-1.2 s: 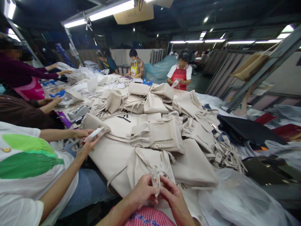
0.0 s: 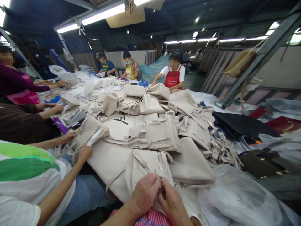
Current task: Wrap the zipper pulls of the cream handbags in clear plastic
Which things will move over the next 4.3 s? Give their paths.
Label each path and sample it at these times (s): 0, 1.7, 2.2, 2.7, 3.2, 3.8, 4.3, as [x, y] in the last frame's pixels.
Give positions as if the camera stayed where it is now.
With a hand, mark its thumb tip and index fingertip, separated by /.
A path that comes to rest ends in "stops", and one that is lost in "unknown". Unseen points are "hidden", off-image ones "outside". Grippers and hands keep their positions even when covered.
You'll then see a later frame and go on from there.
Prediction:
cream handbag with zipper pull: [148, 171] [151, 179] [152, 178] [151, 177] [152, 176] [150, 177] [145, 177]
small clear plastic sheet: hidden hidden hidden hidden [206, 199] [209, 208] [169, 206]
left hand: [160, 188]/[160, 186] [168, 170]/[164, 172] [158, 167]/[153, 173] [157, 173]/[154, 179] [159, 175]/[158, 180] [158, 182]/[158, 180] [155, 175]/[154, 173]
right hand: [160, 191]/[157, 187] [158, 215]/[151, 215] outside/[191, 215] unknown

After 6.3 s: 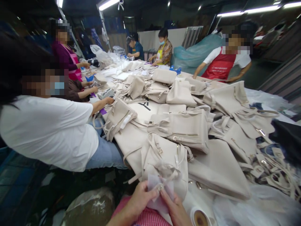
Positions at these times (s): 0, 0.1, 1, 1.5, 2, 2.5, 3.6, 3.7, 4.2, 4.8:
small clear plastic sheet: [160, 187] [159, 190] [154, 205] [160, 201] [161, 204] [163, 209] [176, 203] [179, 205] outside outside
left hand: [161, 192]/[161, 188] [161, 190]/[161, 187] [155, 196]/[156, 200] [163, 197]/[158, 202] [161, 207]/[157, 198] [155, 202]/[158, 207] [174, 202]/[176, 197] [176, 202]/[177, 197] [192, 218]/[183, 216] [191, 216]/[186, 218]
right hand: [162, 189]/[155, 184] [160, 191]/[153, 190] [163, 183]/[158, 184] [164, 185]/[158, 181] [165, 192]/[164, 195] [167, 182]/[163, 190] [182, 200]/[180, 194] [182, 213]/[178, 202] outside outside

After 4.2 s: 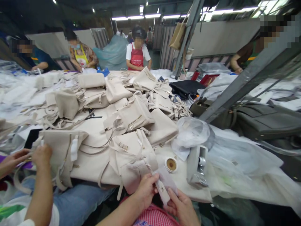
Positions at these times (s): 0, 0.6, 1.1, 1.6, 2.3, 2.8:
cream handbag with zipper pull: [134, 159] [133, 160] [132, 161] [130, 161] [129, 160] [128, 161]
small clear plastic sheet: [166, 183] [167, 185] [158, 183] [155, 184] [140, 191] [137, 185]
left hand: [161, 174]/[159, 178] [161, 173]/[161, 177] [152, 170]/[157, 172] [152, 181]/[152, 181] [139, 180]/[136, 179] [138, 185]/[140, 182]
right hand: [168, 188]/[163, 188] [167, 191]/[168, 183] [167, 197]/[161, 191] unknown

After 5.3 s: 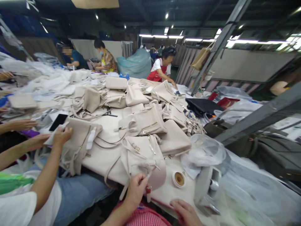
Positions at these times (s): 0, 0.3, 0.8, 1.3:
small clear plastic sheet: [146, 183] [147, 187] [147, 184] [145, 190]
left hand: [150, 179]/[148, 186] [147, 185]/[150, 193] [144, 189]/[148, 180] [143, 189]/[145, 189]
right hand: [167, 198]/[167, 209] [148, 183]/[149, 193] [146, 184]/[149, 196] [143, 187]/[145, 197]

